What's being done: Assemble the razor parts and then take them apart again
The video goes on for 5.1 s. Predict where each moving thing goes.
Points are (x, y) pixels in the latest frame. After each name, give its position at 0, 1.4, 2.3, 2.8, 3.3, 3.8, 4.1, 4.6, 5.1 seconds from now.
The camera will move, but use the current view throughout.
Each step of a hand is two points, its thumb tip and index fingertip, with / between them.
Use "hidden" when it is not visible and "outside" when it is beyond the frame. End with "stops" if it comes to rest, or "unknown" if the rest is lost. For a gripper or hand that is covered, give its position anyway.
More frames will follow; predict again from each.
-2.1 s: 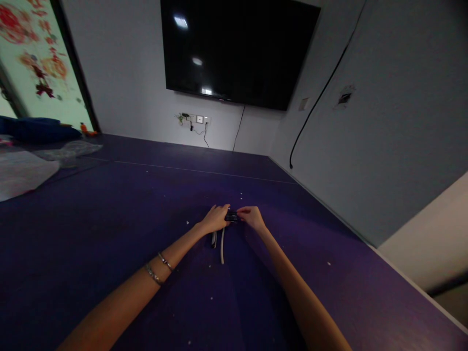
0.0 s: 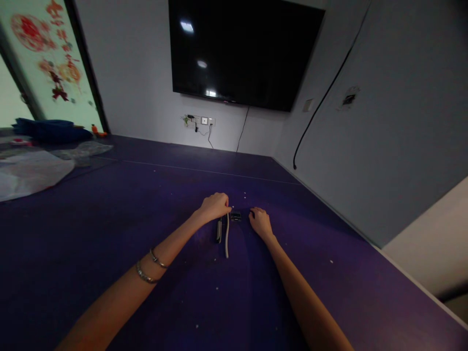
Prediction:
black and silver razor: (219, 229) (223, 213) (276, 226) (299, 232) stops
slim white brush: (227, 236) (227, 236) (227, 236) (228, 237) (227, 235) (231, 227) (235, 228) (299, 228) (318, 235)
left hand: (229, 210)/(226, 209) (225, 217)/(219, 223) (235, 229)/(228, 232) (230, 236)/(225, 238) (227, 233)/(224, 236) (232, 226)/(228, 229) (236, 227)/(231, 228) (231, 217)/(227, 220) (234, 222)/(234, 211)
right hand: (251, 214)/(250, 210) (245, 207)/(246, 201) unknown

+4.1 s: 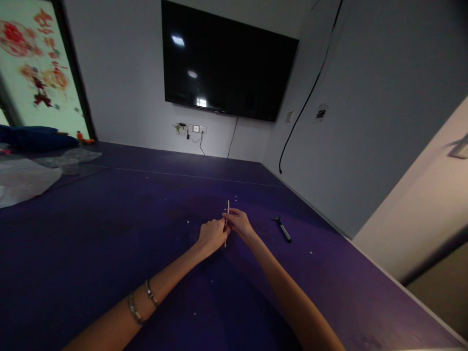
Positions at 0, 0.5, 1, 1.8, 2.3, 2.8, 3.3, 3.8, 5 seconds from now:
slim white brush: (227, 222) (276, 219) (294, 226) (293, 231) stops
small pack of razor blade heads: (228, 218) (228, 218) (228, 218) (228, 218) (227, 217) (245, 224) (279, 217) (299, 228) hidden
left hand: (228, 226)/(224, 228) (223, 218)/(220, 221) (227, 223)/(226, 214) (226, 222)/(228, 213) (227, 222)/(227, 213) (243, 231)/(244, 218) (232, 227)/(233, 213) (222, 223)/(223, 216) (187, 215)/(187, 210)
right hand: (223, 214)/(225, 211) (266, 211)/(266, 214) (290, 223)/(289, 225) (288, 225)/(288, 226) (287, 220)/(287, 222) (251, 234)/(246, 216) (282, 225)/(277, 213) (304, 233)/(299, 223) (270, 214)/(266, 206)

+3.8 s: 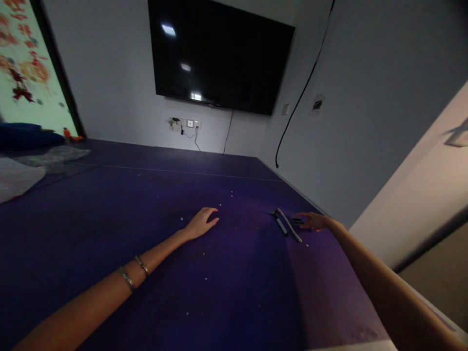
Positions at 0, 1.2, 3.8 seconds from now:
left hand: (218, 219)/(219, 212) (181, 212)/(181, 207) (173, 215)/(176, 210)
right hand: (301, 226)/(295, 216) (267, 208)/(263, 201) (282, 223)/(283, 222)

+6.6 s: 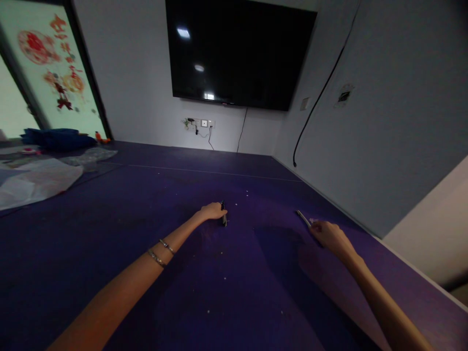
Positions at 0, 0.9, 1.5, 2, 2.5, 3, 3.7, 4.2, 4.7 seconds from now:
slim white brush: (308, 224) (312, 227) (254, 213) (234, 215) stops
small pack of razor blade heads: (318, 224) (318, 224) (318, 224) (318, 224) (318, 224) (318, 224) (318, 224) (317, 223) (308, 217)
right hand: (310, 229)/(310, 230) (316, 234)/(321, 241) (256, 219)/(258, 226) (236, 223)/(238, 225) (232, 222)/(238, 224) (266, 216)/(266, 218) (330, 229)/(317, 217) (326, 230)/(313, 221) (313, 222)/(302, 215)

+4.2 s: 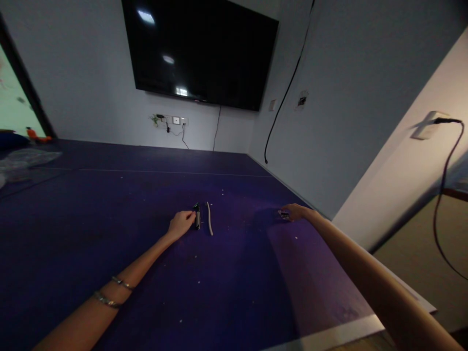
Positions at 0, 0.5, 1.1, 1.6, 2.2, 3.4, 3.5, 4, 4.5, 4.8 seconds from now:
small pack of razor blade heads: (284, 214) (277, 210) (225, 210) (219, 212) stops
left hand: (196, 213)/(193, 223) (196, 213)/(193, 225) (195, 214)/(195, 224) (196, 214)/(196, 224) (196, 213)/(196, 223) (172, 211)/(166, 207) (172, 211)/(166, 207) (188, 207)/(184, 210) (204, 211)/(200, 211) (204, 210)/(201, 210)
right hand: (292, 220)/(281, 213) (282, 214)/(273, 209) (232, 214)/(222, 208) (225, 217)/(216, 211) (224, 214)/(218, 206) (240, 214)/(239, 209) stops

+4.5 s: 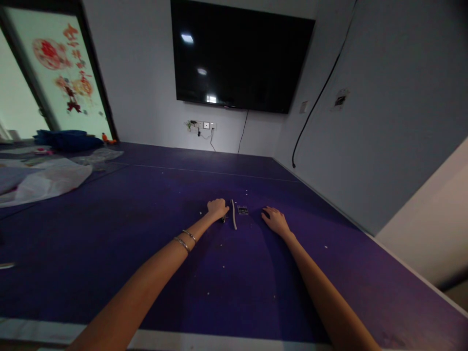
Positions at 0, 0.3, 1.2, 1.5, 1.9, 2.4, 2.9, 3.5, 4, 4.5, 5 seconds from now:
black and silver razor: (224, 214) (223, 212) (212, 212) (212, 213) (211, 213) (211, 206) (228, 200) (226, 196) stops
slim white brush: (234, 214) (234, 214) (234, 214) (234, 214) (234, 214) (234, 214) (234, 214) (234, 214) (234, 215) (246, 195) (256, 181)
left hand: (228, 207)/(225, 207) (229, 205)/(225, 206) (216, 202)/(219, 209) (217, 203)/(217, 211) (215, 205)/(215, 211) (215, 195)/(218, 202) (232, 197)/(231, 198) (232, 195)/(226, 194) (229, 198)/(222, 197) (231, 200)/(224, 198) (233, 200)/(225, 199)

